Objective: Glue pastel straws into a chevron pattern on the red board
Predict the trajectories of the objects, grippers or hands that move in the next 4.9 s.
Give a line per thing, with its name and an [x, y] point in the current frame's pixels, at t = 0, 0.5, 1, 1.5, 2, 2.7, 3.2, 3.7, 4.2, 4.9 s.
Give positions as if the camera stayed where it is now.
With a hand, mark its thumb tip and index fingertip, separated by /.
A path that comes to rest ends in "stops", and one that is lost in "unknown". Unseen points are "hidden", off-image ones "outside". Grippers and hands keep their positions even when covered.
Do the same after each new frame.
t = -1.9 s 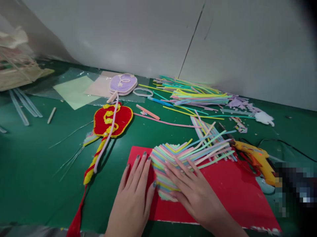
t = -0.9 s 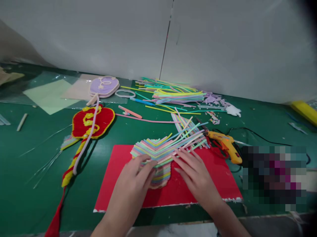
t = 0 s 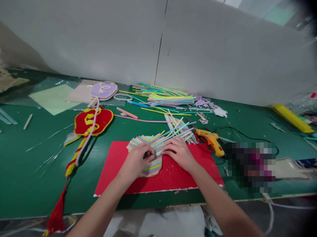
yellow hot glue gun: [212, 140] [212, 140] [212, 140] [212, 140] [210, 137] [209, 133] [194, 141] [195, 141] [178, 152] [176, 152]
bent mint green straw: [162, 152] [164, 151] [162, 152] [163, 152] [159, 154] [160, 154] [160, 156] [141, 128] [139, 134] [139, 134]
left hand: [151, 156]/[154, 157] [152, 152]/[152, 156] [152, 151]/[153, 155] [152, 151]/[153, 155] [149, 149]/[151, 151] [146, 159]/[148, 158] [147, 158]/[150, 159] [129, 139]/[128, 137] [131, 156]/[138, 150] [129, 157]/[137, 153]
right hand: [162, 151]/[162, 152] [184, 135]/[182, 135] [184, 134]/[182, 136] [205, 132]/[204, 132] [211, 138]/[212, 142] [204, 140]/[212, 142] [185, 151]/[198, 147] [185, 152]/[198, 147] [176, 162]/[185, 156] [177, 163]/[183, 156]

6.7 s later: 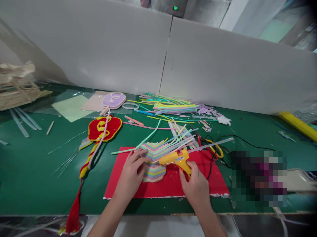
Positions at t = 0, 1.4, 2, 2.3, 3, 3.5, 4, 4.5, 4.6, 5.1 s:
yellow hot glue gun: [179, 159] [179, 159] [179, 159] [180, 158] [183, 158] [182, 158] [183, 159] [187, 158] [188, 158] [191, 157]
right hand: [183, 169]/[185, 163] [183, 169]/[186, 163] [184, 169]/[186, 163] [184, 169]/[186, 163] [187, 169]/[189, 164] [187, 169]/[188, 164] [188, 170]/[189, 165] [192, 169]/[193, 165] [192, 169]/[194, 165] [196, 169]/[198, 164]

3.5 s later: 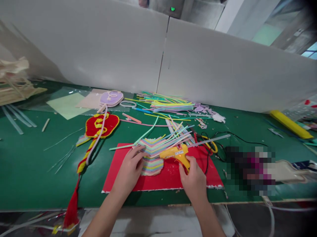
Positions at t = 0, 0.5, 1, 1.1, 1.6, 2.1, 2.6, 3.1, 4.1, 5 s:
yellow hot glue gun: [178, 153] [179, 154] [183, 153] [184, 153] [187, 153] [189, 153] [190, 153] [184, 150] [157, 146] [157, 146]
left hand: [142, 159]/[149, 158] [142, 159]/[149, 158] [141, 159]/[150, 156] [142, 159]/[150, 156] [142, 158]/[150, 156] [142, 159]/[150, 157] [142, 159]/[149, 157] [130, 157]/[136, 149] [139, 166]/[131, 150] [139, 166]/[131, 150]
right hand: [183, 164]/[185, 158] [184, 164]/[185, 159] [188, 164]/[189, 159] [188, 164]/[190, 159] [191, 163]/[194, 159] [192, 163]/[194, 159] [193, 164]/[195, 159] [183, 160]/[189, 157] [161, 158]/[164, 148] [162, 157]/[164, 148]

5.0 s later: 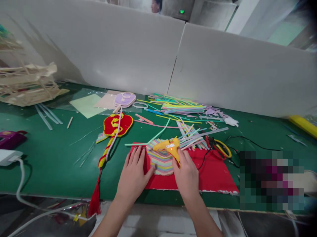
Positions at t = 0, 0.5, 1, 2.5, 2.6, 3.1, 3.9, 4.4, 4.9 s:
yellow hot glue gun: [170, 146] [171, 147] [173, 147] [174, 149] [174, 149] [180, 153] [191, 155] [225, 134] [220, 139]
right hand: [176, 157]/[177, 148] [178, 158]/[177, 150] [169, 157]/[180, 150] [181, 159]/[180, 152] [181, 160]/[181, 152] [187, 164]/[186, 157] [192, 165]/[198, 158] [221, 139]/[228, 140] [218, 137]/[229, 137]

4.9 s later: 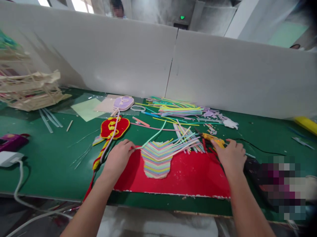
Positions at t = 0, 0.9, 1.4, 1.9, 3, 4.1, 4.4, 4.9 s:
bent mint green straw: [150, 140] [175, 143] [169, 144] [172, 139] [168, 150] [167, 153] [167, 156] [164, 158]
left hand: [133, 147]/[135, 150] [146, 147]/[148, 144] [160, 144]/[160, 152] [167, 150]/[168, 156] [161, 159]/[159, 167] [159, 159]/[158, 162] [153, 164]/[157, 160] [150, 173]/[153, 160]
right hand: [214, 140]/[227, 140] [172, 142]/[171, 142] [167, 144]/[167, 143] [170, 143]/[172, 140] [180, 143]/[183, 136] [167, 157]/[165, 158] [169, 159]/[164, 161] [164, 158]/[161, 161]

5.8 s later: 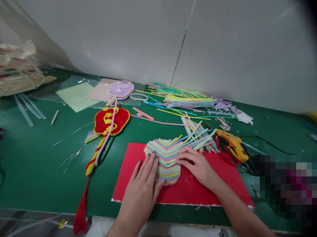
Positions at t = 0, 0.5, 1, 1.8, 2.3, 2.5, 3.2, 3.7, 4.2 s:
left hand: [161, 178]/[161, 159] [164, 181]/[169, 166] [162, 180]/[165, 163] [163, 181]/[170, 167] [161, 164]/[167, 163] [163, 161]/[166, 163] [164, 161]/[165, 164] [163, 159]/[165, 162] [167, 161]/[169, 162]
right hand: [177, 160]/[175, 162] [178, 159]/[175, 161] [176, 160]/[176, 161] [176, 160]/[175, 161] [176, 160]/[175, 161] [176, 160]/[175, 161] [176, 161]/[174, 161] [186, 160]/[182, 156] [184, 172]/[177, 159]

